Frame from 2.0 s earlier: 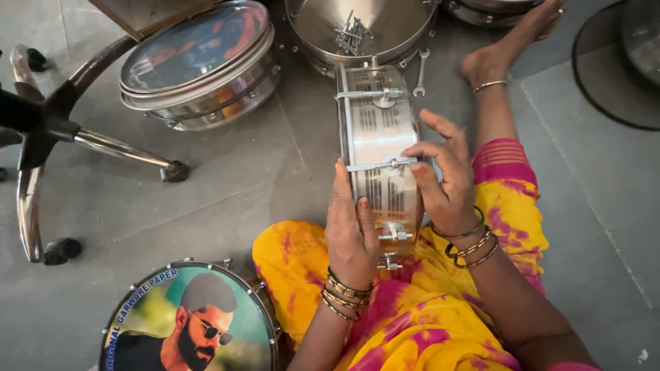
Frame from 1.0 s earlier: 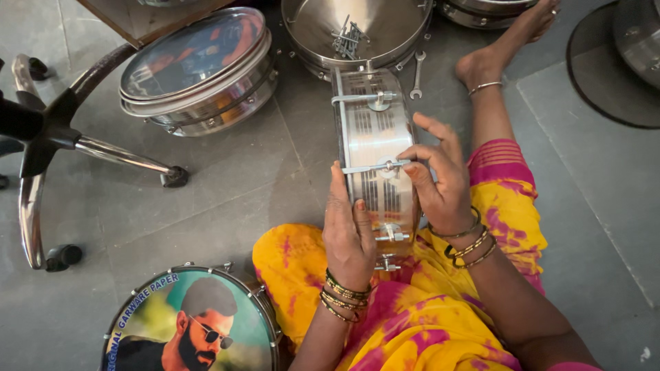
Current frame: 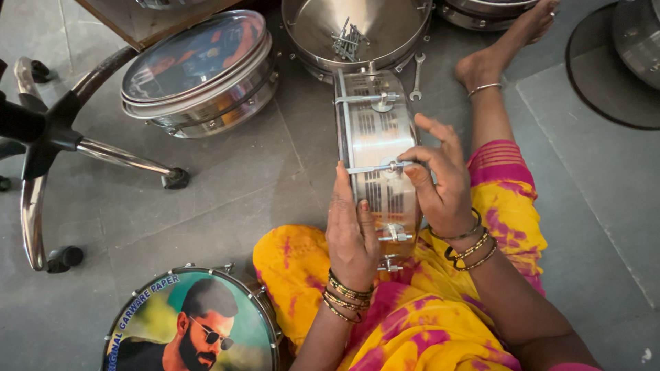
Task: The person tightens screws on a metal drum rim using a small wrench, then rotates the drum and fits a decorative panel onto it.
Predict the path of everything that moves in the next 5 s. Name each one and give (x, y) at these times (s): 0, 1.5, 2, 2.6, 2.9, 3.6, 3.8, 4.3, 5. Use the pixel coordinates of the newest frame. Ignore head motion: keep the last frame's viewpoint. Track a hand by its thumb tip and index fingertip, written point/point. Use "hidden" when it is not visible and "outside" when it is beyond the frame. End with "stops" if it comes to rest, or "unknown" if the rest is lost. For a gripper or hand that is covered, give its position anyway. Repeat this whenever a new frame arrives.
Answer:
right hand: (406, 166)/(405, 154) (411, 168)/(410, 158) (427, 176)/(417, 160) (426, 186)/(405, 162) (429, 183)/(406, 158) (448, 191)/(420, 148) (444, 185)/(417, 148) (410, 166)/(405, 159) (406, 168)/(406, 154)

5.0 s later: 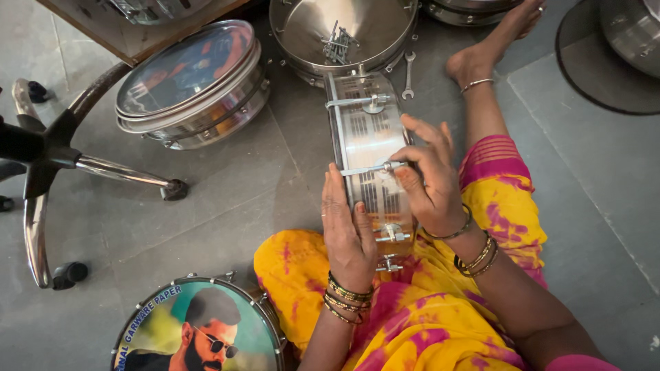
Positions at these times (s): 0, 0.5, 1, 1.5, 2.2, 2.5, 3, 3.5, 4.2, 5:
steel drum with conical shell: (372, 169) (371, 168) (370, 172) (371, 169) (387, 190) (380, 199) (350, 200) (364, 190) (370, 180) (372, 178)
small steel nut: (394, 165) (393, 164) (392, 167) (392, 166) (403, 211) (396, 232) (346, 236) (376, 292) (406, 275) (397, 274)
left hand: (358, 203)/(334, 171) (356, 204)/(332, 171) (356, 205)/(334, 171) (356, 204)/(332, 172) (329, 151)/(312, 122) (348, 129)/(351, 120) (308, 143)/(314, 128) (329, 189)/(317, 150) (330, 204)/(306, 172) (330, 194)/(310, 165)
right hand: (398, 167)/(397, 154) (396, 173)/(400, 152) (396, 162)/(393, 157) (395, 168)/(391, 158) (407, 209)/(406, 201) (441, 222)/(433, 203) (394, 209)/(381, 220) (397, 186)/(385, 200) (389, 176)/(382, 185) (446, 171)/(446, 167)

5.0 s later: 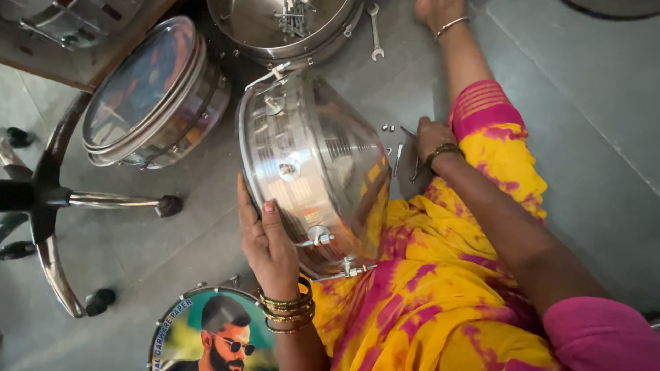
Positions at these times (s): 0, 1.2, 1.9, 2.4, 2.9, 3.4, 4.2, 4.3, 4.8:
steel drum with conical shell: (315, 175) (312, 189) (314, 192) (307, 195) (307, 179) (314, 176) (315, 180) (311, 182) (312, 188)
small steel nut: (355, 271) (343, 290) (341, 293) (336, 295) (349, 278) (356, 277) (357, 280) (354, 281) (348, 290)
steel hook bolt: hidden (282, 182) (265, 190) (286, 186) (284, 177) (273, 173) (294, 172) (293, 175) (309, 181)
small steel nut: hidden hidden hidden hidden hidden hidden (406, 120) (403, 124) (356, 167)
left hand: (269, 203)/(245, 175) (286, 211)/(259, 180) (291, 214)/(266, 184) (291, 218)/(254, 184) (280, 214)/(248, 184) (269, 205)/(234, 179) (285, 206)/(252, 177) (285, 209)/(249, 176) (296, 217)/(266, 184)
right hand: (425, 132)/(425, 128) (264, 165)/(254, 139) (259, 202)/(233, 189) (278, 193)/(275, 175) (373, 98)/(366, 78) (402, 133)/(392, 126) (412, 119)/(405, 113) (410, 126)/(403, 113) (359, 172)/(349, 159)

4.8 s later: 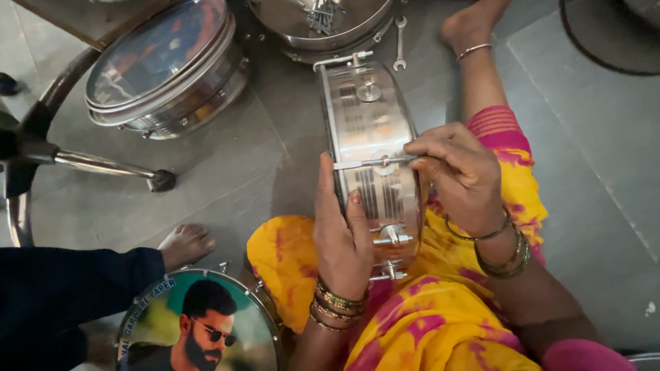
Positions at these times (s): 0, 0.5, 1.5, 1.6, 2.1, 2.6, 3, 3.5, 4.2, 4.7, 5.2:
small steel nut: (415, 156) (412, 158) (411, 161) (412, 160) (415, 160) (413, 162) (408, 159) (408, 158) (408, 160) (405, 162) (402, 160)
right hand: (416, 162)/(411, 147) (415, 162)/(411, 149) (409, 172)/(409, 149) (406, 173)/(410, 147) (413, 165)/(418, 149) (413, 162)/(416, 153) (408, 165)/(408, 148) (406, 156)/(405, 146) (406, 159)/(404, 150) (407, 168)/(409, 148) (403, 162)/(403, 151)

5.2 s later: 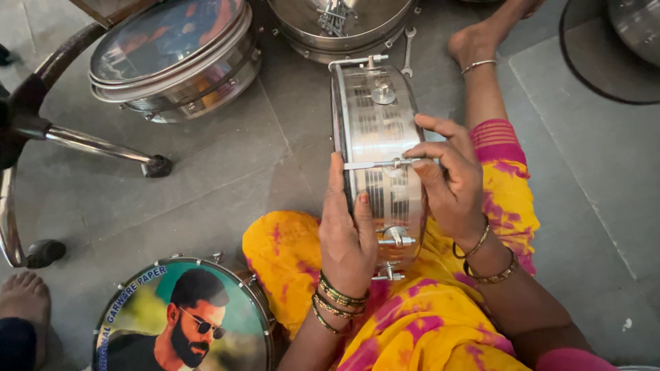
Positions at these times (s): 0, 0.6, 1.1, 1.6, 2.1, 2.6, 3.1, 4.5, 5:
right hand: (413, 163)/(413, 152) (460, 186)/(417, 153) (439, 190)/(413, 159) (459, 202)/(425, 163) (479, 216)/(443, 161) (446, 191)/(437, 155) (411, 169)/(410, 160) (413, 173)/(418, 160) (410, 166)/(410, 157)

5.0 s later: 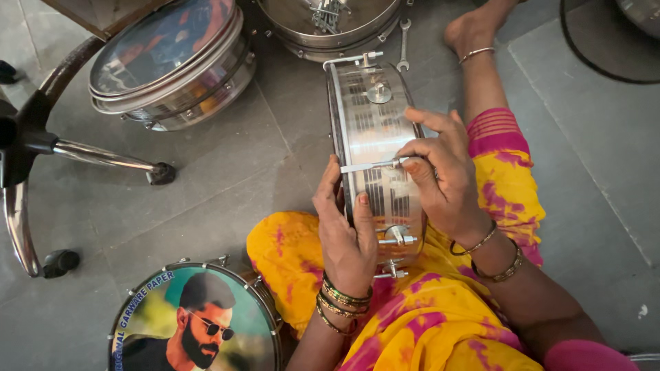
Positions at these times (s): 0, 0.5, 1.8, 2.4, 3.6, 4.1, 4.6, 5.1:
steel drum with conical shell: (376, 165) (376, 165) (376, 166) (377, 165) (361, 163) (355, 174) (360, 159) (363, 155)
steel hook bolt: (375, 165) (375, 166) (371, 163) (372, 163) (340, 226) (364, 273) (384, 259) (386, 258)
small steel nut: (403, 162) (404, 163) (397, 158) (397, 159) (363, 222) (379, 272) (394, 257) (398, 256)
left hand: (361, 197)/(334, 166) (360, 197)/(334, 167) (355, 194)/(330, 164) (359, 193)/(332, 165) (326, 234)/(311, 196) (324, 228)/(303, 204) (323, 206)/(295, 181) (323, 202)/(301, 177)
right hand: (405, 160)/(405, 152) (405, 167)/(410, 149) (396, 163)/(400, 150) (397, 161)/(399, 150) (400, 132)/(378, 147) (387, 107)/(362, 115) (433, 117)/(425, 115) (409, 170)/(417, 172)

